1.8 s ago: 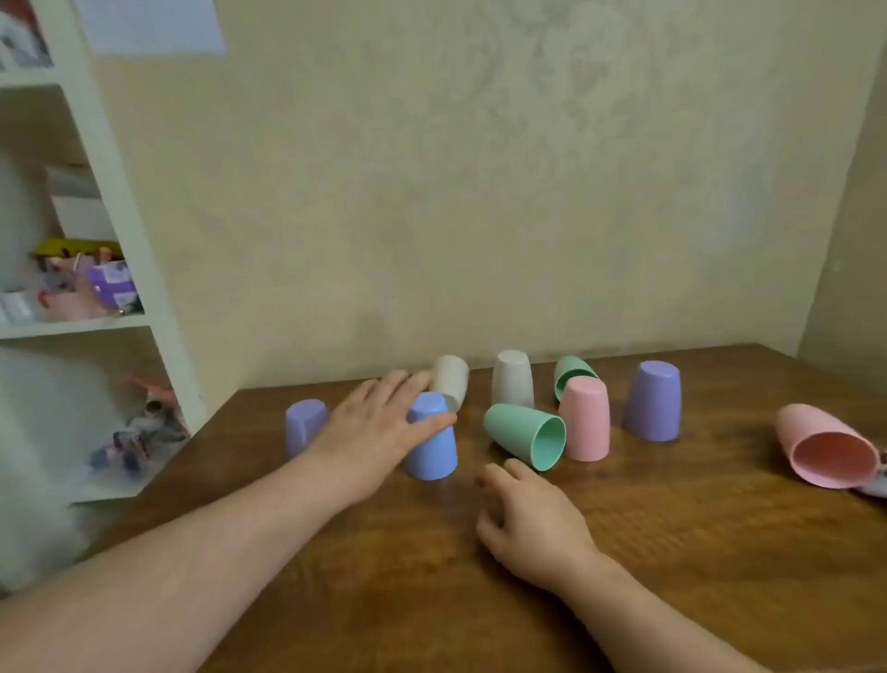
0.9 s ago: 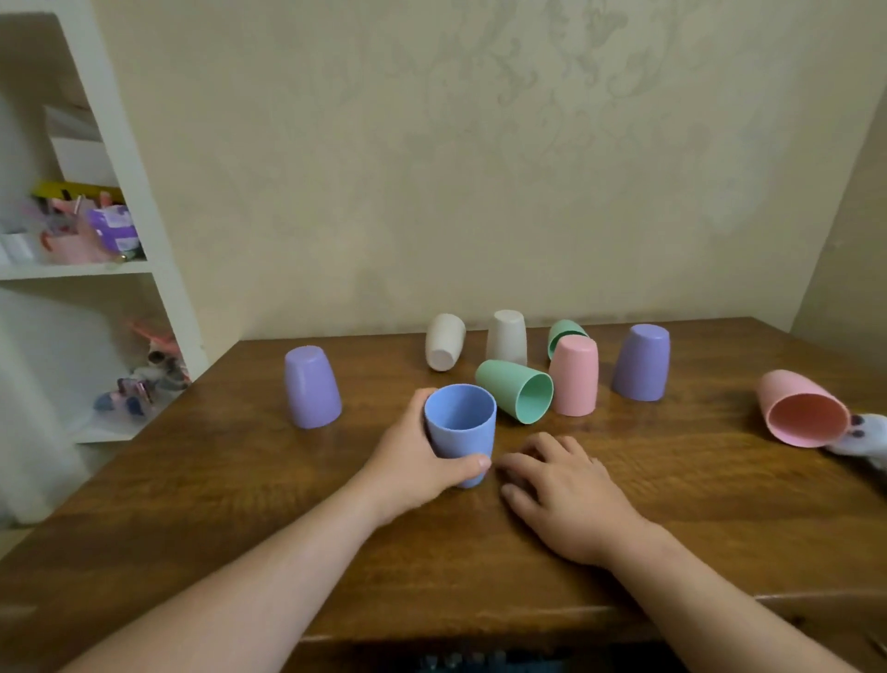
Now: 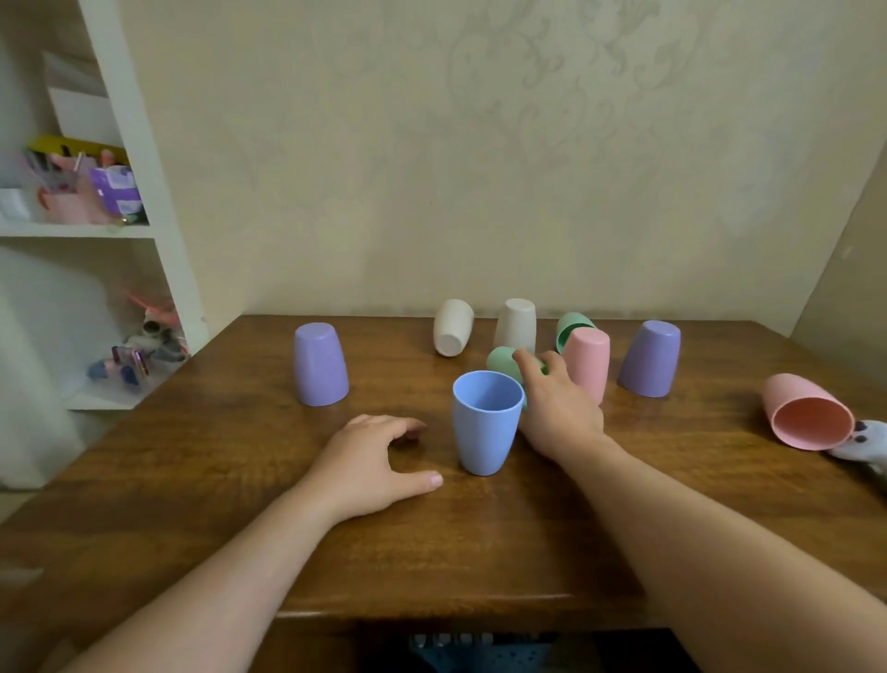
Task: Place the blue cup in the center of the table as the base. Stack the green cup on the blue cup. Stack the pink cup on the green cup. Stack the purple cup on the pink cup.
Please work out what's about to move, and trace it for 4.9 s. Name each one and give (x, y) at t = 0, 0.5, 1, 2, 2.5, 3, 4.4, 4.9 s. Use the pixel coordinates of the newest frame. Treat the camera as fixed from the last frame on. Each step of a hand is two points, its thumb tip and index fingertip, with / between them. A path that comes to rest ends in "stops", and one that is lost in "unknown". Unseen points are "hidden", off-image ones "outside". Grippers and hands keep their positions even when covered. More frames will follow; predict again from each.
blue plastic cup: (486, 422) (484, 401) (473, 397) (483, 395) (482, 398) (480, 398) (491, 390) (492, 391)
green plastic cup: (510, 368) (567, 305) (488, 337) (527, 325) stops
pink plastic cup: (586, 364) (586, 364) (586, 364) (568, 373) (563, 387) (499, 292) (508, 308) (508, 308)
purple plastic cup: (320, 364) (320, 364) (320, 364) (320, 364) (320, 364) (320, 364) (323, 374) (432, 226)
left hand: (445, 472)/(427, 415) (504, 436)/(474, 373) (501, 415)/(467, 357) (505, 415)/(464, 360) (506, 416)/(462, 360) (508, 414)/(468, 360) (304, 376)/(326, 361) (453, 218)/(419, 215)
right hand: (513, 404)/(519, 356) (586, 285)/(610, 273) (467, 349)/(497, 278) (564, 375)/(595, 344) (544, 404)/(577, 393) (477, 311)/(510, 273) (468, 401)/(498, 364) (469, 402)/(498, 363)

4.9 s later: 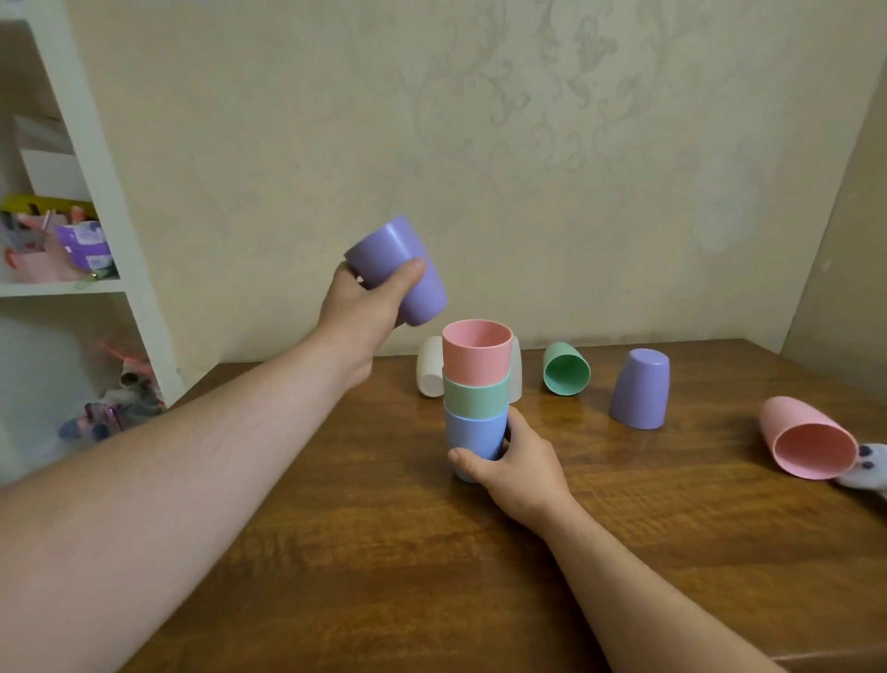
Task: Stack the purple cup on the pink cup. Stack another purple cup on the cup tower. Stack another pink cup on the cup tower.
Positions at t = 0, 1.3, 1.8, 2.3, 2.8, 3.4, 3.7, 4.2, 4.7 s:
blue plastic cup: (475, 437) (487, 425) (487, 423) (484, 427) (483, 428) (484, 428) (486, 426) (532, 426) (548, 425)
purple plastic cup: (399, 271) (546, 313) stops
purple plastic cup: (640, 389) (640, 389) (655, 422) (656, 432) (594, 319) (480, 263) (497, 267) (552, 268) (552, 268)
pink plastic cup: (807, 437) (807, 437) (807, 437) (807, 437) (807, 437) (807, 437) (807, 437) (768, 430) (742, 425)
left hand: (420, 262)/(387, 259) (514, 439)/(474, 396) (511, 436)/(471, 393) (509, 439)/(466, 397) (509, 437)/(463, 391) (508, 437)/(463, 392) (508, 436)/(470, 391) (562, 444)/(517, 401) (575, 441)/(530, 397)
right hand: (451, 451)/(481, 405) (610, 376)/(593, 332) (630, 427)/(637, 379) (633, 425)/(677, 394) (573, 339)/(592, 307) (451, 291)/(486, 261) (466, 293)/(508, 265) (735, 413)/(743, 372) (707, 447)/(729, 414)

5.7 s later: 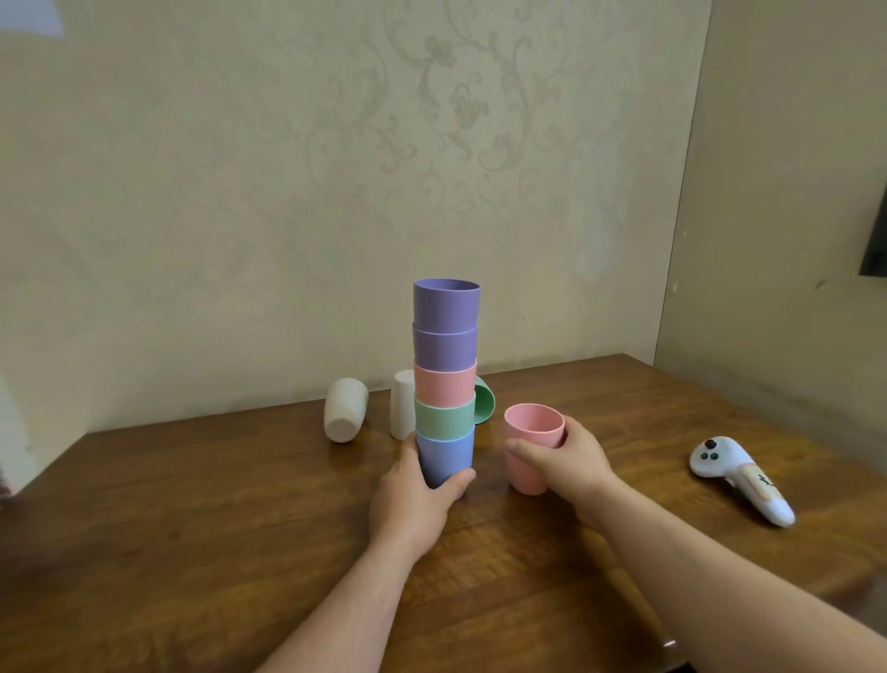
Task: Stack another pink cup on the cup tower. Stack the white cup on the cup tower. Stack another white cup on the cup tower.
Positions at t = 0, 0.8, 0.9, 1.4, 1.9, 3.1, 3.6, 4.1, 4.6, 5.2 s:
blue plastic cup: (445, 459) (443, 457) (442, 457) (438, 454) (436, 446) (440, 446) (440, 445) (384, 443) (348, 448) (347, 447)
pink plastic cup: (532, 447) (447, 259) (449, 261) (345, 270) stops
white plastic cup: (345, 409) (345, 409) (345, 409) (345, 409) (348, 401) (420, 169) (438, 222) (340, 226) stops
left hand: (472, 465)/(424, 431) (468, 460)/(425, 434) (468, 460)/(425, 434) (441, 495)/(430, 439) (369, 411)/(350, 377) (442, 178)/(355, 122) (468, 247)/(385, 174) (408, 457)/(383, 407) (376, 451)/(338, 415) (376, 448)/(337, 414)
right hand: (508, 441)/(537, 421) (414, 263)/(452, 238) (416, 270)/(453, 247) (421, 456)/(439, 412) (417, 469)/(438, 426) (417, 466)/(443, 421) (417, 463)/(445, 415) (368, 474)/(390, 427) (403, 388)/(394, 358) (408, 438)/(420, 396)

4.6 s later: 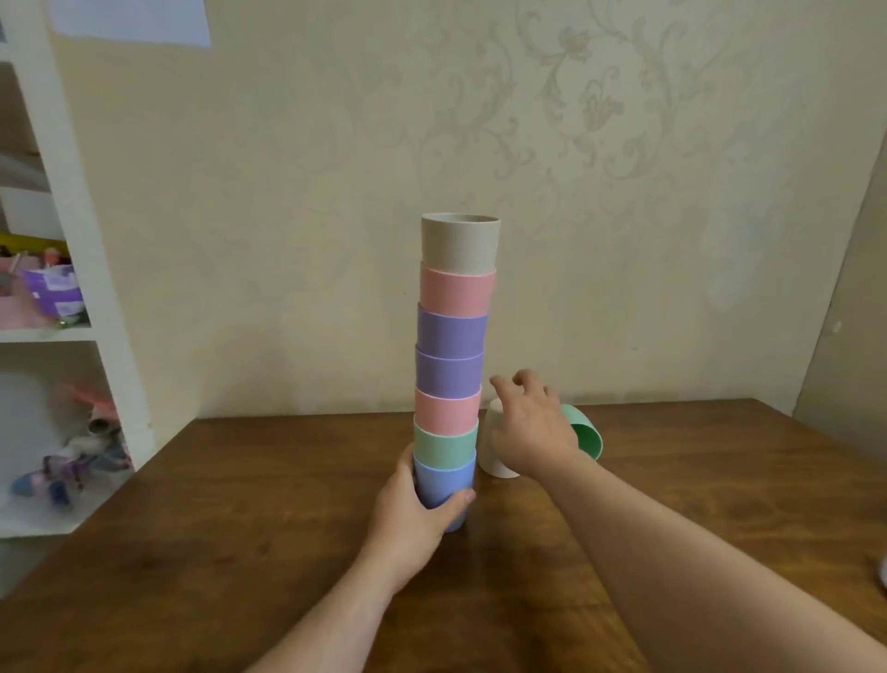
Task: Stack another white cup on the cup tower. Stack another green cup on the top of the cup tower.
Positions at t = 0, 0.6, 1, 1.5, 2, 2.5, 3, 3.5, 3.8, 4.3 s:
white plastic cup: (496, 441) (506, 461) (548, 354) (483, 156) (469, 196) stops
green plastic cup: (582, 433) (582, 433) (582, 433) (582, 433) (582, 433) (563, 435) (568, 488) (566, 492) (578, 396) (493, 98)
left hand: (472, 494)/(432, 445) (473, 492)/(431, 444) (473, 495)/(434, 450) (471, 495)/(430, 453) (470, 494)/(431, 456) (469, 495)/(430, 463) (471, 434)/(396, 404) (491, 334)/(455, 302) stops
right hand: (503, 422)/(493, 385) (505, 480)/(520, 433) (522, 381)/(561, 357) (449, 156)/(508, 132) (491, 326)/(532, 278) (536, 467)/(544, 426) (564, 510)/(568, 459) (538, 487)/(582, 425) (554, 375)/(594, 372) (471, 1)/(524, 50)

